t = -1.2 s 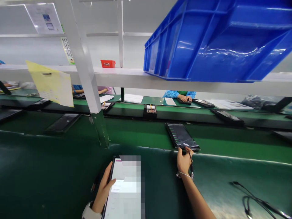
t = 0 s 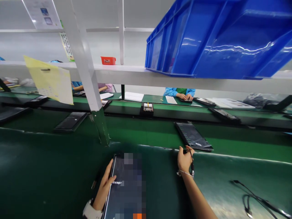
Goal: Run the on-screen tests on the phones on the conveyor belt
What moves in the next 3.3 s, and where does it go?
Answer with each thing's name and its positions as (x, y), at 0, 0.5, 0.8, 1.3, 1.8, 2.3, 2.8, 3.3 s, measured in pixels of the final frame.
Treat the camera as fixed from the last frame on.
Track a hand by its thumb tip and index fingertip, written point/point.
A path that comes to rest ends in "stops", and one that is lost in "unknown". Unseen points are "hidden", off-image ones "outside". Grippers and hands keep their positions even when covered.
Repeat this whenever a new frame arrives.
short black adapter cable: (192, 161) (192, 162) (192, 161) (192, 161) (193, 162) (192, 161) (192, 162) (196, 169)
left hand: (114, 172)/(112, 159) (114, 173)/(112, 159) (113, 173)/(112, 159) (114, 173)/(112, 159) (113, 173)/(112, 160) (114, 173)/(112, 160) (113, 171)/(112, 159) (108, 176)/(107, 167)
right hand: (181, 147)/(186, 146) (181, 147)/(186, 146) (181, 147)/(186, 146) (181, 147)/(186, 146) (181, 147)/(186, 147) (182, 148)/(186, 147) (185, 148)/(185, 147) (189, 151)/(181, 153)

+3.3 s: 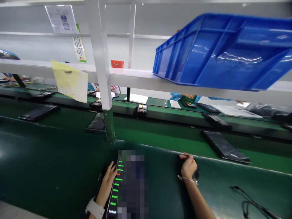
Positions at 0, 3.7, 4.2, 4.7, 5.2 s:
black tablet with barcode label: (127, 186) (166, 134) (174, 140) stops
black tablet with small white sticker: (96, 123) (96, 123) (142, 190) (141, 193) (141, 202)
short black adapter cable: (197, 172) (195, 192) stops
right hand: (191, 154)/(183, 155) (170, 137)/(170, 141) (132, 158)/(133, 160) (133, 162)/(135, 162) (162, 167)/(159, 165)

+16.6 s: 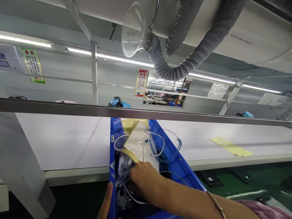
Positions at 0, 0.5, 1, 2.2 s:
large blue plastic bin: hidden (151, 154) (146, 161) (146, 161)
right hand: (132, 183)/(134, 183) (174, 159)/(169, 156) outside outside

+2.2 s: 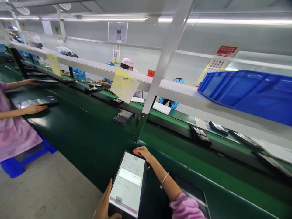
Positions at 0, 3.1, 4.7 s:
black tablet with small white sticker: (194, 196) outside outside
left hand: (118, 205)/(110, 181) outside/(176, 212) outside
right hand: (134, 151)/(133, 151) (179, 171)/(182, 175) (181, 173)/(184, 178)

